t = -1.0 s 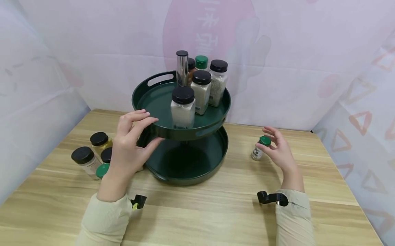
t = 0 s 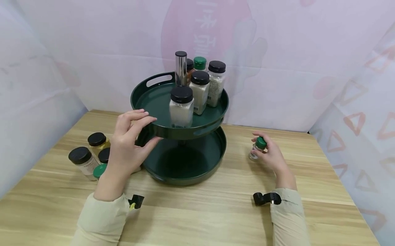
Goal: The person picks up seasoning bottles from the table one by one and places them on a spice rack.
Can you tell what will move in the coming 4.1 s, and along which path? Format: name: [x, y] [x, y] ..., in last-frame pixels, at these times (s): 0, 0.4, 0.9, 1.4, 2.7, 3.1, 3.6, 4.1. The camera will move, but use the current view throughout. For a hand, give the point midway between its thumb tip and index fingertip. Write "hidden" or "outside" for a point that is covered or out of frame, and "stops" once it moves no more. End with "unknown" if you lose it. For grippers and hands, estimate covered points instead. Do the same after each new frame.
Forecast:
small green-capped spice bottle with patterned label: [257, 148] [257, 148] [257, 147] [259, 141] [257, 136] [251, 133] [251, 110] hidden
right hand: [247, 142] [247, 142] [247, 140] [249, 136] [246, 130] [240, 126] [239, 101] unknown

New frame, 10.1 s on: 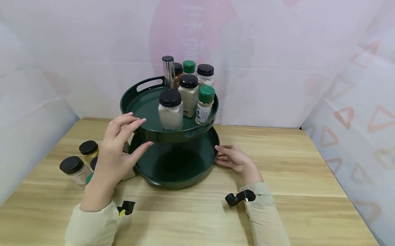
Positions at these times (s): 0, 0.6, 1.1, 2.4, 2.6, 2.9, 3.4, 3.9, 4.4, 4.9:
round black-capped bottle of pale seasoning: [77, 171] [77, 171] [77, 171] [78, 171] [78, 172] [77, 171] [66, 171] [53, 164] [74, 159] [109, 159]
left hand: [143, 131] [112, 134] [74, 145] [80, 165] [80, 166] [78, 168] [66, 168] [51, 159] [71, 157] [105, 159]

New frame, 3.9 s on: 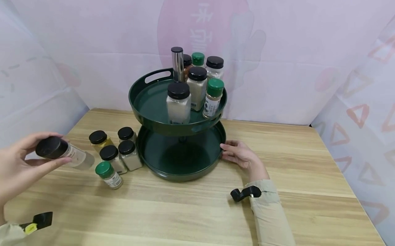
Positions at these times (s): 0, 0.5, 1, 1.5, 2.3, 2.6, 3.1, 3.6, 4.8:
round black-capped bottle of pale seasoning: [65, 152] [84, 149] [118, 150] [143, 151] [164, 146] [166, 144] [172, 146] stops
left hand: [62, 148] [81, 147] [113, 149] [140, 151] [159, 142] [161, 139] [168, 137] [170, 137] [140, 138]

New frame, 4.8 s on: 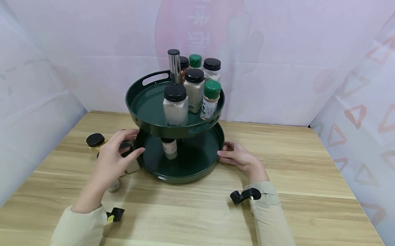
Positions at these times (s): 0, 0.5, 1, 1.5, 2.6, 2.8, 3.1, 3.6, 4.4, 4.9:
small green-capped spice bottle with white label: [114, 187] [114, 187] [114, 187] [114, 187] [114, 179] [115, 178] [116, 177] [119, 174] [129, 164] [143, 156]
left hand: [137, 140] [118, 144] [103, 162] [100, 172] [112, 176] [113, 176] [114, 175] [116, 173] [126, 163] [138, 156]

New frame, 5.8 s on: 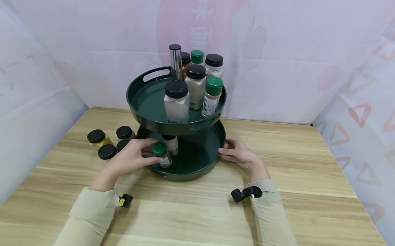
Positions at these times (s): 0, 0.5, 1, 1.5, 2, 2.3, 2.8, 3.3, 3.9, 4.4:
small green-capped spice bottle with white label: [162, 155] [168, 158] stops
left hand: [159, 154] [165, 156] [168, 154] [166, 154] [156, 154] [143, 151] [125, 145] [116, 148] [113, 152] [113, 154]

